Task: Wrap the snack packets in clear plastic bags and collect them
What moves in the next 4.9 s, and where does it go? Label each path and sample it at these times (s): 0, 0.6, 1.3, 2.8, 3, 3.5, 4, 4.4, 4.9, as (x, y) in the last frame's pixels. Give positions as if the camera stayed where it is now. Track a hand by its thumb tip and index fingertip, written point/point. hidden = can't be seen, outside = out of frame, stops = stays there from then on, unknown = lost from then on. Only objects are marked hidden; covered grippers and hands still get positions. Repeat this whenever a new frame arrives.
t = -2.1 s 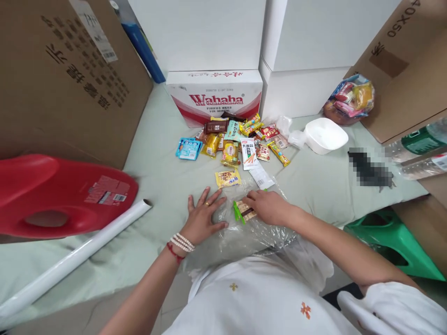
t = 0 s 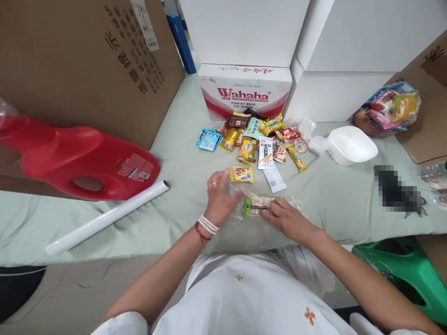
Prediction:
green-edged cracker packet: (263, 206) (263, 208) (275, 205) hidden (340, 140) stops
clear plastic wrap: (264, 206) (263, 208) (281, 203) hidden (341, 142) stops
bag of colorful snacks: (387, 110) (387, 110) (387, 110) (387, 110) (386, 107) (384, 99) (378, 92) stops
clear plastic wrap: (318, 145) (318, 145) (318, 145) (318, 145) (318, 145) (318, 145) (318, 145) (314, 143) (301, 149)
left hand: (239, 186)/(231, 169) (235, 213)/(232, 205) (262, 208)/(268, 209) (216, 218)/(217, 213) (215, 218)/(217, 214) unknown
right hand: (270, 217)/(259, 212) (273, 222)/(260, 214) (289, 201)/(291, 193) unknown

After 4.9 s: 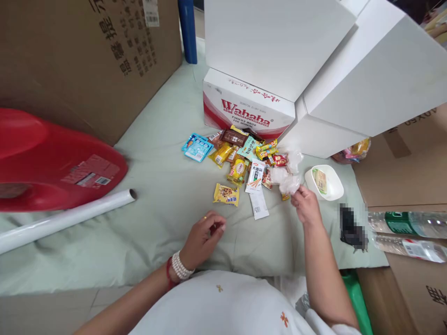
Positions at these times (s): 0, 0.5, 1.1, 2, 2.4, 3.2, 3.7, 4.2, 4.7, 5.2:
clear plastic wrap: (290, 184) (249, 223) (240, 226) (259, 220) (256, 226) (257, 205) (243, 209) (247, 214) (254, 217) (251, 210)
left hand: (224, 225)/(226, 227) (249, 213)/(242, 219) (245, 212)/(238, 218) (258, 225)/(255, 228) (232, 214)/(226, 215) (234, 210)/(228, 210) (246, 216)/(240, 217) (249, 220)/(245, 221) (238, 213)/(234, 214) (241, 216)/(236, 220)
right hand: (288, 187)/(286, 189) (265, 215)/(265, 221) (244, 228)/(245, 228) (262, 226)/(260, 222) (280, 224)/(279, 229) (247, 213)/(244, 208) (245, 211)/(242, 214) (246, 218)/(247, 221) (258, 213)/(255, 215) (251, 216)/(249, 218)

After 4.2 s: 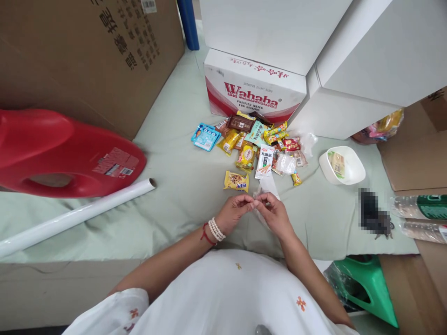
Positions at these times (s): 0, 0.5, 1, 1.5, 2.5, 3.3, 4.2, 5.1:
clear plastic wrap: (256, 198) (263, 201) (260, 195) (276, 203) (256, 204) (247, 208) (253, 219) (252, 227)
left hand: (258, 204)/(254, 205) (247, 197)/(243, 199) (249, 199)/(246, 204) (229, 187)/(225, 193) (244, 200)/(241, 205) (214, 193)/(211, 201) (232, 202)/(229, 205) (222, 230)/(230, 208)
right hand: (256, 202)/(257, 205) (267, 197)/(265, 200) (260, 200)/(259, 202) (293, 193)/(293, 199) (267, 201)/(264, 210) (282, 214)/(284, 222) (276, 211)/(272, 209) (282, 233)/(283, 218)

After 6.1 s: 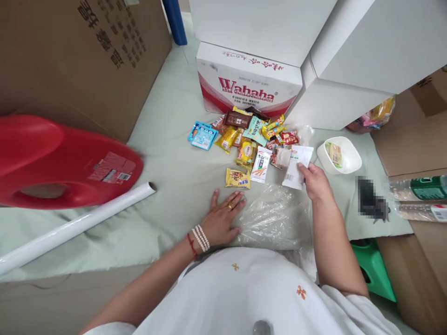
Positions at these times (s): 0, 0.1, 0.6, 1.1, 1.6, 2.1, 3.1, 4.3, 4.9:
clear plastic wrap: (269, 218) (272, 218) (274, 219) (268, 217) (271, 214) (263, 215) (264, 206) (269, 205) (269, 205)
plain white snack packet: (298, 167) (283, 164) (287, 165) (293, 207) (259, 207) (264, 207) (268, 206) (264, 206) (268, 203)
white biscuit-stick packet: (261, 164) (261, 164) (278, 172) hidden hidden hidden hidden hidden hidden
left hand: (239, 228)/(246, 201) (239, 224)/(249, 200) (249, 223)/(259, 211) (246, 226)/(245, 203) (246, 228)/(244, 202) (227, 236)/(236, 234) (253, 211)/(260, 204) (261, 208)/(261, 207) (263, 207)/(261, 206)
right hand: (297, 164)/(292, 163) (281, 161)/(277, 160) (283, 164)/(290, 150) (293, 207)/(287, 194) (259, 216)/(254, 196) (285, 248)/(278, 244) (267, 195)/(259, 195) (276, 210)/(270, 201) (275, 212)/(268, 211)

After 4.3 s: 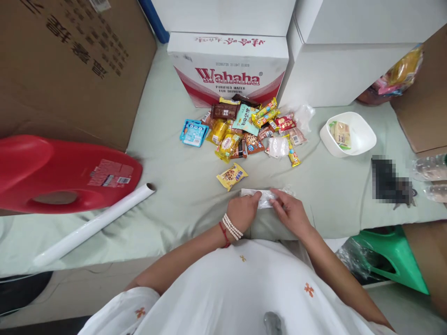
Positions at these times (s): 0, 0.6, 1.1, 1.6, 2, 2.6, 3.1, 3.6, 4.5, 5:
clear plastic wrap: (264, 197) (263, 196) (255, 199) (310, 164) (350, 137) stops
plain white snack packet: (260, 198) (263, 194) (255, 199) (309, 164) (350, 137) stops
clear plastic wrap: (278, 146) (278, 146) (278, 146) (278, 146) (278, 146) (267, 164) (251, 185) (245, 182) (242, 191) (238, 191)
small folded clear plastic wrap: hidden hidden hidden hidden hidden hidden hidden (262, 186) (280, 181) (274, 183)
left hand: (257, 201)/(259, 199) (258, 199)/(256, 199) (256, 185)/(250, 194) (213, 206)/(210, 207) (218, 210)/(213, 210) (248, 188)/(249, 190) (246, 184)/(245, 187) (233, 172)/(233, 176) (236, 178)/(240, 181) (229, 177)/(232, 182)
right hand: (271, 202)/(264, 193) (269, 203)/(263, 203) (262, 210)/(251, 198) unknown

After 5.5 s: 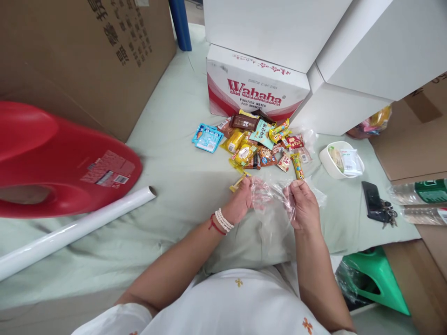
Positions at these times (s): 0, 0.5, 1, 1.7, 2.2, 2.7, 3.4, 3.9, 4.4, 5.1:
clear plastic wrap: (269, 203) (274, 203) (272, 204) (274, 202) (279, 205) (277, 216) (260, 202) (273, 201) (272, 212) (271, 223)
small folded clear plastic wrap: (318, 196) (320, 196) (319, 196) (320, 197) (315, 196) (334, 207) (334, 207) (334, 207) (340, 204) (313, 137)
left hand: (252, 181)/(261, 184) (262, 193)/(258, 190) (278, 212)/(275, 217) (278, 217)/(275, 223) (274, 215)/(272, 218) (283, 218)/(278, 216) (222, 188)/(215, 196) (253, 206)/(259, 202) (242, 210)/(247, 216) (233, 236)/(246, 213)
right hand: (292, 182)/(294, 190) (302, 182)/(303, 189) (292, 181)/(291, 184) (291, 189)/(295, 185) (317, 206)/(301, 202) (286, 215)/(283, 214) (299, 196)/(301, 199) (296, 193)/(298, 195) (335, 202)/(342, 199) (291, 142)/(282, 128)

